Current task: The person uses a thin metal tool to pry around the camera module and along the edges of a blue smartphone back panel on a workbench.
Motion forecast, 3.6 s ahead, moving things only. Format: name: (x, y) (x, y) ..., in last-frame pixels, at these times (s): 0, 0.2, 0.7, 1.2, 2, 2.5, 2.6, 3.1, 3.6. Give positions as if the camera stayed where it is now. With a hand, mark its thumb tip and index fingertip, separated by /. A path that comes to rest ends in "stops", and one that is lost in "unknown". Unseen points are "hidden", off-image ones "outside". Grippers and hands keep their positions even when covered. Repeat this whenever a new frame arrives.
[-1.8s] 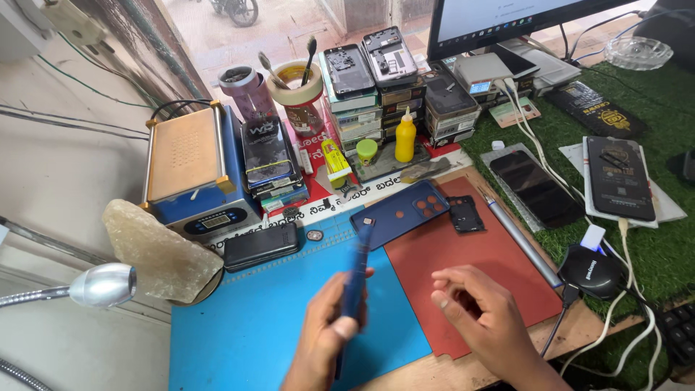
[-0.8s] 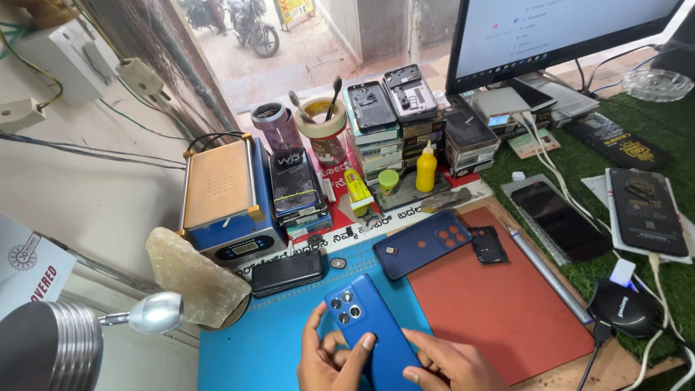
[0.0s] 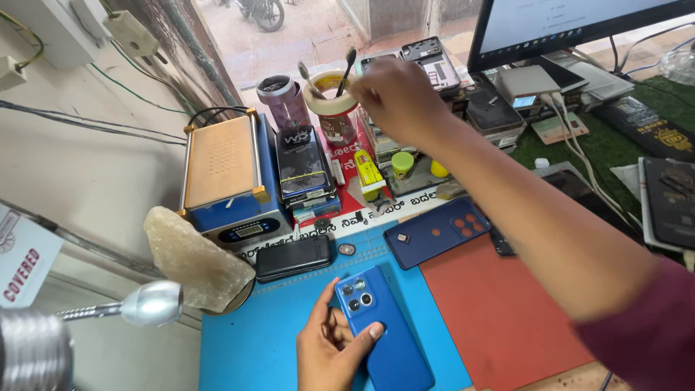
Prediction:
blue smartphone: (386, 335) (373, 323) (363, 317) (367, 315) (382, 328) (380, 344) (389, 347) (403, 326) (400, 331)
thin silver craft knife: hidden hidden hidden hidden (513, 299) (530, 316) (536, 315) (507, 316) (477, 303)
left hand: (376, 329)/(336, 280) (365, 324)/(325, 283) (364, 317)/(321, 277) (365, 320)/(323, 281) (372, 327)/(336, 274) (378, 322)/(376, 289) (386, 331)/(382, 300) (422, 367)/(382, 285) (394, 366)/(386, 295)
right hand: (356, 90)/(361, 96) (325, 86)/(310, 83) (303, 116)/(288, 106) (311, 81)/(304, 79) (524, 289)/(533, 258) (499, 320)/(490, 318) (506, 315)/(495, 314) (485, 307)/(480, 286) (484, 272)/(474, 252)

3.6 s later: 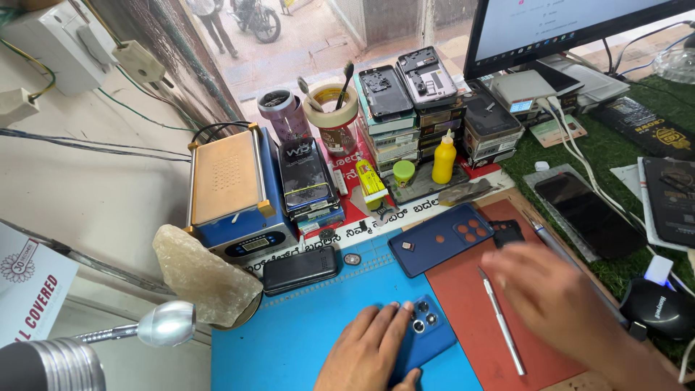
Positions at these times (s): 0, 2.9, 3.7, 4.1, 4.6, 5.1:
blue smartphone: (418, 342) (445, 339) (444, 343) stops
yellow squeeze bottle: (444, 160) hidden (530, 347) (532, 351) (536, 354) (538, 353)
left hand: (413, 379)/(403, 306) (417, 340)/(406, 330) (424, 342)/(413, 328) stops

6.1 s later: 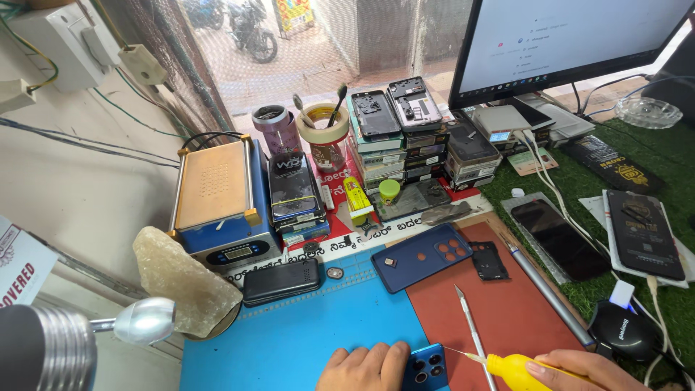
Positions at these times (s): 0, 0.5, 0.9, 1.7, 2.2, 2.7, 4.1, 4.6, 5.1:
blue smartphone: (424, 370) (421, 372) (420, 373) (409, 369) (404, 367) (403, 367) (402, 368) (403, 366) (400, 357)
yellow squeeze bottle: (529, 375) (532, 378) (522, 385) outside outside outside outside outside (500, 302)
left hand: (400, 368)/(394, 350) (396, 367)/(394, 349) (394, 368)/(393, 348) outside/(394, 334) outside/(389, 331) outside/(390, 332) outside/(389, 330) outside/(390, 332) outside/(381, 334)
right hand: outside/(534, 368) (551, 370)/(542, 355) (533, 378)/(525, 363) (531, 384)/(525, 368) (529, 385)/(524, 370) outside/(524, 379) outside (539, 384)/(546, 368) (497, 318)/(527, 278)

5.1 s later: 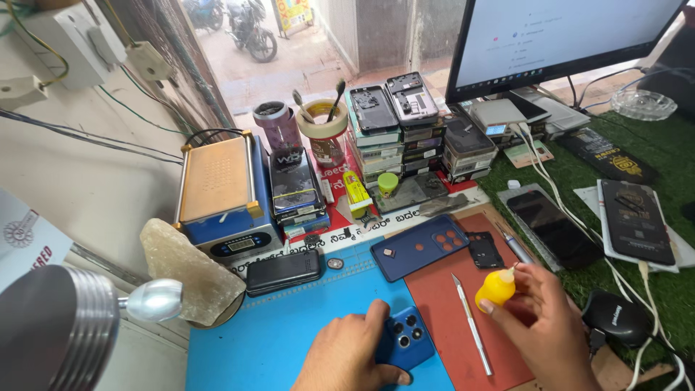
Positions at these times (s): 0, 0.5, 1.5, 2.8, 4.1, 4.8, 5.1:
blue smartphone: (397, 343) (380, 358) (377, 335) (402, 347) (399, 349) (394, 349) (390, 344)
thin silver craft knife: (471, 324) (470, 316) (455, 314) (481, 321) (464, 343) (468, 319) (474, 330)
left hand: (404, 390)/(378, 321) (366, 387)/(362, 333) (385, 370)/(366, 302) (379, 343)/(380, 329) (376, 344)/(379, 327) (366, 339)/(376, 321) (366, 334)/(379, 309)
right hand: (492, 305)/(520, 266) (467, 336)/(469, 318) (438, 315)/(431, 307) (455, 320)/(458, 320) (434, 324)/(446, 322) (446, 318)/(447, 317) (449, 331)/(446, 332)

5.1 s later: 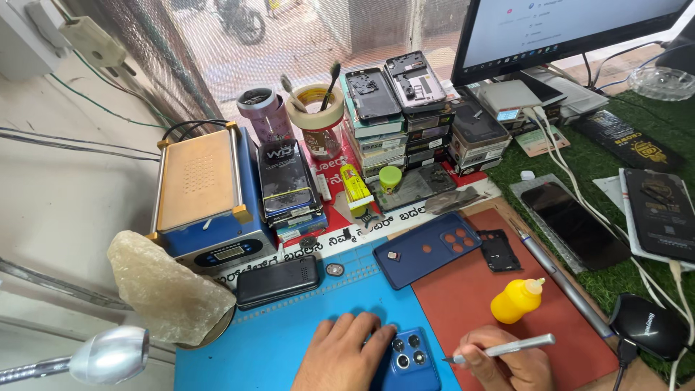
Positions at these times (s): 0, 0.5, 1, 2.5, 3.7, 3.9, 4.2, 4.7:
blue smartphone: (403, 365) (385, 350) (387, 349) (385, 351) (386, 347) (386, 354) (392, 363) (393, 367)
thin silver craft knife: (500, 350) (479, 320) (463, 319) (461, 365) (456, 326) (454, 316) (456, 326) (456, 347)
left hand: (375, 355)/(389, 325) (405, 383)/(369, 312) (415, 377)/(376, 310) (415, 384)/(374, 308) (407, 357)/(363, 309) (399, 346)/(364, 308) (388, 339)/(364, 309) (387, 337)/(364, 308)
right hand: (469, 350)/(465, 348) (450, 325)/(450, 328) (433, 331)/(441, 334) (425, 349)/(439, 354) (418, 325)/(425, 331) (418, 321)/(430, 330) (420, 326)/(428, 337) (419, 337)/(427, 343)

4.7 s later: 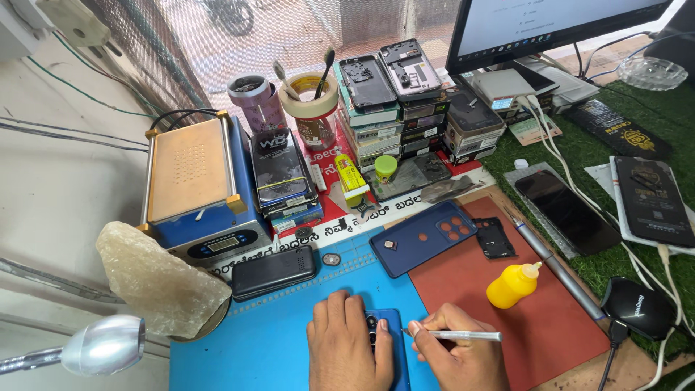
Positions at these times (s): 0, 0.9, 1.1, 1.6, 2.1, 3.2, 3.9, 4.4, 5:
blue smartphone: (389, 356) (390, 366) (391, 368) (391, 373) (392, 375) (390, 372) (372, 333) (375, 322) (375, 333)
thin silver craft knife: (452, 335) (458, 364) (462, 371) outside outside (492, 383) (465, 295) (458, 281) (453, 267)
left hand: (382, 327)/(359, 298) (381, 328)/(359, 301) (382, 328)/(358, 300) (382, 329)/(360, 303) (381, 329)/(360, 304) (383, 329)/(359, 304) (379, 262)/(352, 276) (387, 283)/(366, 273) (394, 299)/(378, 274)
right hand: (414, 325)/(423, 331) (417, 352)/(430, 365) (421, 362)/(435, 373) (426, 382)/outside outside (441, 380)/(448, 379) (429, 288)/(421, 286) (423, 273)/(416, 266) (445, 281)/(428, 267)

